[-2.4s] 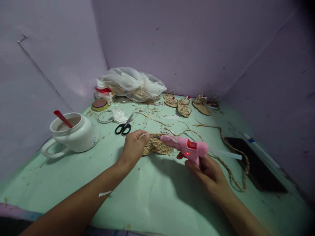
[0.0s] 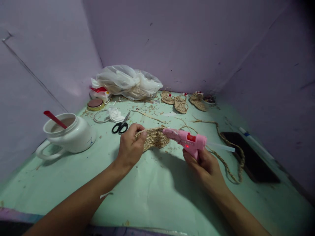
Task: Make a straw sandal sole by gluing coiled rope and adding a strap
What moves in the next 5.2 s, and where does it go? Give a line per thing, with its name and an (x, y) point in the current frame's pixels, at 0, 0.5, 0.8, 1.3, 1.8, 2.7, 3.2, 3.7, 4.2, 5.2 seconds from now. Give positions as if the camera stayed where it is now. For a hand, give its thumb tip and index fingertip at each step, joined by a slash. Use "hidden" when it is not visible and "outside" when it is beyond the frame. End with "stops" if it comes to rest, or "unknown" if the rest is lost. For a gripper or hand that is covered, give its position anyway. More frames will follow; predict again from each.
pink hot glue gun: (188, 141) (187, 142) (208, 133) (205, 129) stops
coiled straw sandal sole: (153, 139) (153, 140) (153, 145) (156, 153) (154, 151) stops
left hand: (145, 131)/(145, 133) (145, 132)/(145, 134) (146, 134)/(145, 136) (151, 147)/(149, 138) (153, 159)/(155, 145) (152, 157)/(154, 148) (151, 156)/(154, 147) (153, 155)/(154, 148) (152, 157)/(155, 139) (151, 156)/(153, 148)
right hand: (186, 154)/(188, 157) (183, 155)/(187, 160) (202, 145)/(199, 148) (204, 131)/(206, 130) (157, 161)/(157, 137) (159, 159)/(157, 150) (158, 159)/(155, 152) (159, 157)/(155, 153) (159, 158)/(154, 153) (158, 158)/(157, 141)

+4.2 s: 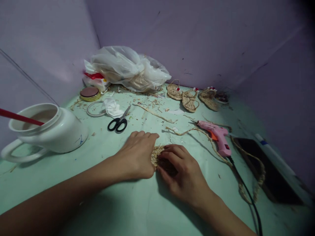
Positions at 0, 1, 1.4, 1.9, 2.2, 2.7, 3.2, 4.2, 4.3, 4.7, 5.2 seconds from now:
left hand: (154, 164)/(158, 141) (153, 163)/(155, 153) (152, 162)/(156, 153) (152, 161)/(156, 154) (152, 162)/(155, 154) (154, 164)/(156, 146) (154, 164)/(155, 152) (156, 162)/(157, 152) (156, 162)/(158, 152) (155, 162)/(157, 152) (150, 165)/(154, 150)
right hand: (162, 167)/(157, 161) (161, 166)/(161, 145) (162, 167)/(161, 149) (163, 166)/(161, 150) (163, 167)/(161, 150) (162, 166)/(162, 150) (161, 167)/(158, 157) (161, 166)/(156, 159) (161, 165)/(155, 160) (161, 165)/(156, 159) (160, 165)/(157, 157)

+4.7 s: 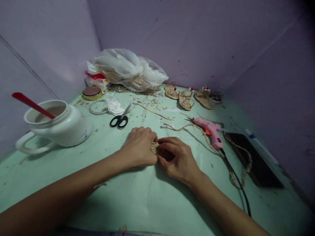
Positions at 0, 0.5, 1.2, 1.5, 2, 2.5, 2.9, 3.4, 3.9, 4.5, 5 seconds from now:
left hand: (155, 153)/(156, 145) (151, 157)/(153, 144) (155, 155)/(157, 146) (152, 155)/(156, 149) (156, 154)/(158, 144) (156, 151)/(157, 149) (156, 151)/(158, 149) (156, 153)/(157, 149) (154, 156)/(154, 152) (154, 152)/(155, 149) (153, 152)/(152, 149)
right hand: (160, 156)/(155, 151) (160, 156)/(156, 149) (159, 156)/(159, 152) (171, 153)/(174, 140) (164, 160)/(159, 152) (163, 158)/(159, 153) (164, 158)/(158, 153) (164, 154)/(159, 149) (165, 151)/(162, 145) (165, 151)/(162, 147) (203, 129)/(202, 132)

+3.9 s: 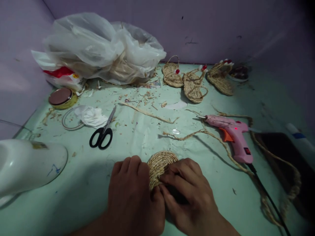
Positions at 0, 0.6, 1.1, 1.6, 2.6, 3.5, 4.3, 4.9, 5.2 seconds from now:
coiled straw sandal sole: (155, 178) (154, 177) (155, 170) (149, 178) (169, 192) (164, 200) (167, 199) (186, 215) (185, 219)
left hand: (151, 187)/(150, 182) (150, 183)/(151, 180) (149, 181)/(147, 176) (155, 177)/(142, 172) (152, 183)/(152, 185) (143, 166)/(140, 169) (159, 210)/(141, 225) (120, 165)/(116, 184) (86, 144)/(86, 150)
right hand: (165, 184)/(159, 181) (164, 184)/(159, 182) (227, 159)/(225, 162) unknown

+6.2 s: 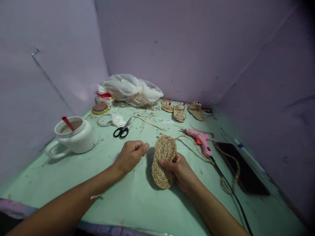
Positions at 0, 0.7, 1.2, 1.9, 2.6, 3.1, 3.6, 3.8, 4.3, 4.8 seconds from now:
coiled straw sandal sole: (164, 162) (162, 158) (120, 113) (121, 115) (131, 120) (141, 130) (160, 162) stops
left hand: (149, 145)/(144, 156) (160, 168)/(155, 168) (128, 126)/(122, 128) (129, 129)/(124, 132) (133, 133)/(128, 138) (144, 142)/(137, 148) (146, 155)/(143, 162) (144, 157)/(145, 158) (143, 144)/(139, 152) (142, 168)/(146, 170)
right hand: (159, 162)/(160, 156) (169, 160)/(162, 144) (205, 135)/(201, 139) (150, 188)/(141, 175) (164, 129)/(165, 121) (158, 142)/(157, 131) (189, 140)/(184, 137) (187, 142)/(182, 140) (183, 146)/(178, 142) (183, 149)/(176, 144)

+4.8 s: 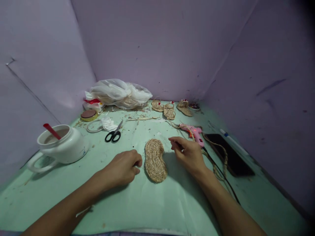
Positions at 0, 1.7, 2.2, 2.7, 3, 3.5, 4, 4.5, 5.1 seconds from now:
long braided straw rope: (217, 173) (217, 173) (217, 173) (214, 155) (198, 141) (181, 154) (181, 153) (174, 140) (162, 126)
right hand: (173, 144)/(167, 141) (178, 138)/(173, 137) (207, 121)/(205, 123) (187, 122)/(190, 130) (174, 116)/(178, 126) (167, 134)/(165, 140) (168, 155)/(165, 146) (167, 142)/(164, 135) (155, 126)/(155, 130)

